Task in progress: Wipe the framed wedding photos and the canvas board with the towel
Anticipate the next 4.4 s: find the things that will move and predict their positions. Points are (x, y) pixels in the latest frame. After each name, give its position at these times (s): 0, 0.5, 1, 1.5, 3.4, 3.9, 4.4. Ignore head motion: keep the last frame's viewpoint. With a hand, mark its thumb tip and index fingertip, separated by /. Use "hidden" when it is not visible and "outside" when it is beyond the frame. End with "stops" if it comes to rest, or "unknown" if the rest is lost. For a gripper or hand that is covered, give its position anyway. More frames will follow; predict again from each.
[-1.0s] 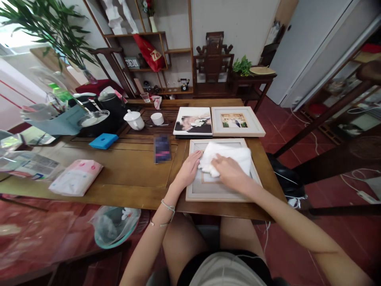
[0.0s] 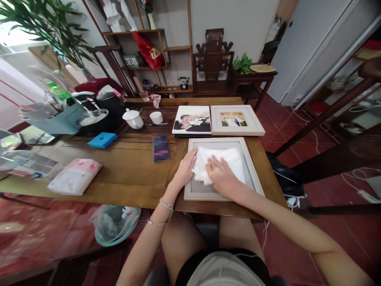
white towel: (220, 164) (240, 151) (218, 178) (235, 168) (259, 191) stops
framed wedding photo with green garden scene: (221, 168) (221, 168) (221, 168) (221, 168) (280, 137) (300, 130) (314, 133)
framed wedding photo with golden scene: (233, 119) (233, 119) (233, 119) (233, 119) (233, 119) (238, 104) (242, 87)
left hand: (196, 158)/(200, 150) (200, 160)/(203, 153) (191, 155)/(191, 148) (190, 152)/(192, 151) (230, 134)/(232, 135) unknown
right hand: (220, 177)/(209, 167) (248, 162)/(234, 154) (227, 191)/(205, 183) (245, 183)/(224, 170) (311, 160)/(311, 155) (328, 159)/(328, 154) (340, 163)/(343, 158)

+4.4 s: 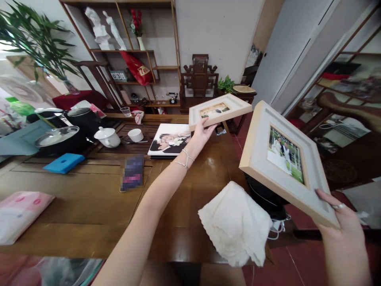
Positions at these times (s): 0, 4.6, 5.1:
white towel: (235, 225) hidden (224, 171)
framed wedding photo with green garden scene: (286, 156) (212, 143) (212, 143)
framed wedding photo with golden scene: (218, 110) (196, 201) (196, 201)
left hand: (209, 118)/(208, 117) (171, 178)/(170, 163) (171, 175)/(170, 161)

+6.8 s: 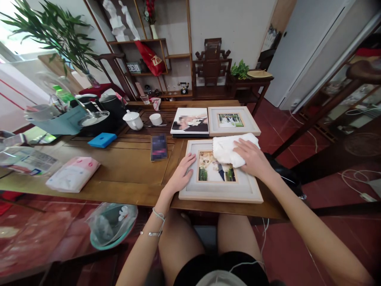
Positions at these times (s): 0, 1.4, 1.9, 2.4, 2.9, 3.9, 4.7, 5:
white towel: (233, 149) (220, 185) (234, 149) (232, 162) (226, 189) (233, 145) (236, 142) (235, 190)
right hand: (241, 159)/(234, 151) (237, 196)/(219, 187) (235, 162)/(226, 151) (229, 178)/(219, 166) (239, 206)/(219, 198) (237, 157)/(221, 149) (236, 154)/(229, 142) (249, 203)/(224, 186)

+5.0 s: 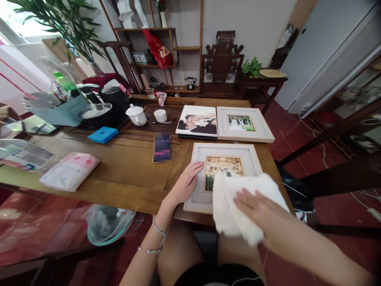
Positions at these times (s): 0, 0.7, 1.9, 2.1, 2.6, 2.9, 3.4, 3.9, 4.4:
white towel: (245, 205) (242, 175) (220, 207) (217, 209) (254, 169) (253, 157) (240, 178) (246, 191) (213, 149)
right hand: (261, 223)/(233, 199) (253, 192)/(230, 176) (240, 228)/(209, 205) (228, 231)/(202, 206) (269, 187)/(243, 170) (254, 173)/(241, 156) (240, 196)/(225, 176) (264, 207)/(234, 194) (218, 160)/(205, 151)

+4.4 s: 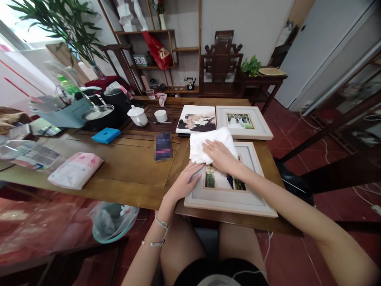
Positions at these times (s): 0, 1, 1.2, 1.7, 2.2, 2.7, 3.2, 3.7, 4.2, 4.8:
white towel: (212, 146) (239, 175) (237, 145) (229, 201) (242, 146) (231, 185) (241, 164) (232, 160) (230, 185) (257, 170)
right hand: (218, 157)/(204, 149) (245, 190)/(228, 175) (242, 159)/(233, 144) (257, 211)/(224, 195) (245, 161)/(237, 147) (247, 200)/(227, 181) (250, 181)/(233, 164) (243, 177)/(224, 160) (234, 203)/(214, 180) (279, 184)/(248, 169)

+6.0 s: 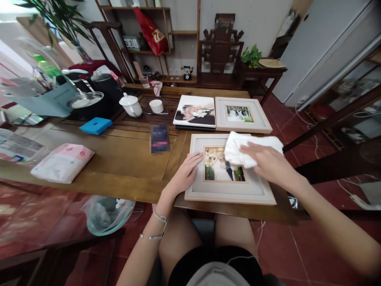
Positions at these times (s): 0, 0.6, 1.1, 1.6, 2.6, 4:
white towel: (251, 149) (222, 142) (247, 192) (244, 137) (250, 139) (228, 187)
right hand: (261, 165)/(240, 151) (231, 156)/(211, 148) (263, 206)/(228, 191) (244, 152)/(237, 136) (255, 153)/(242, 140) (251, 201)/(223, 186)

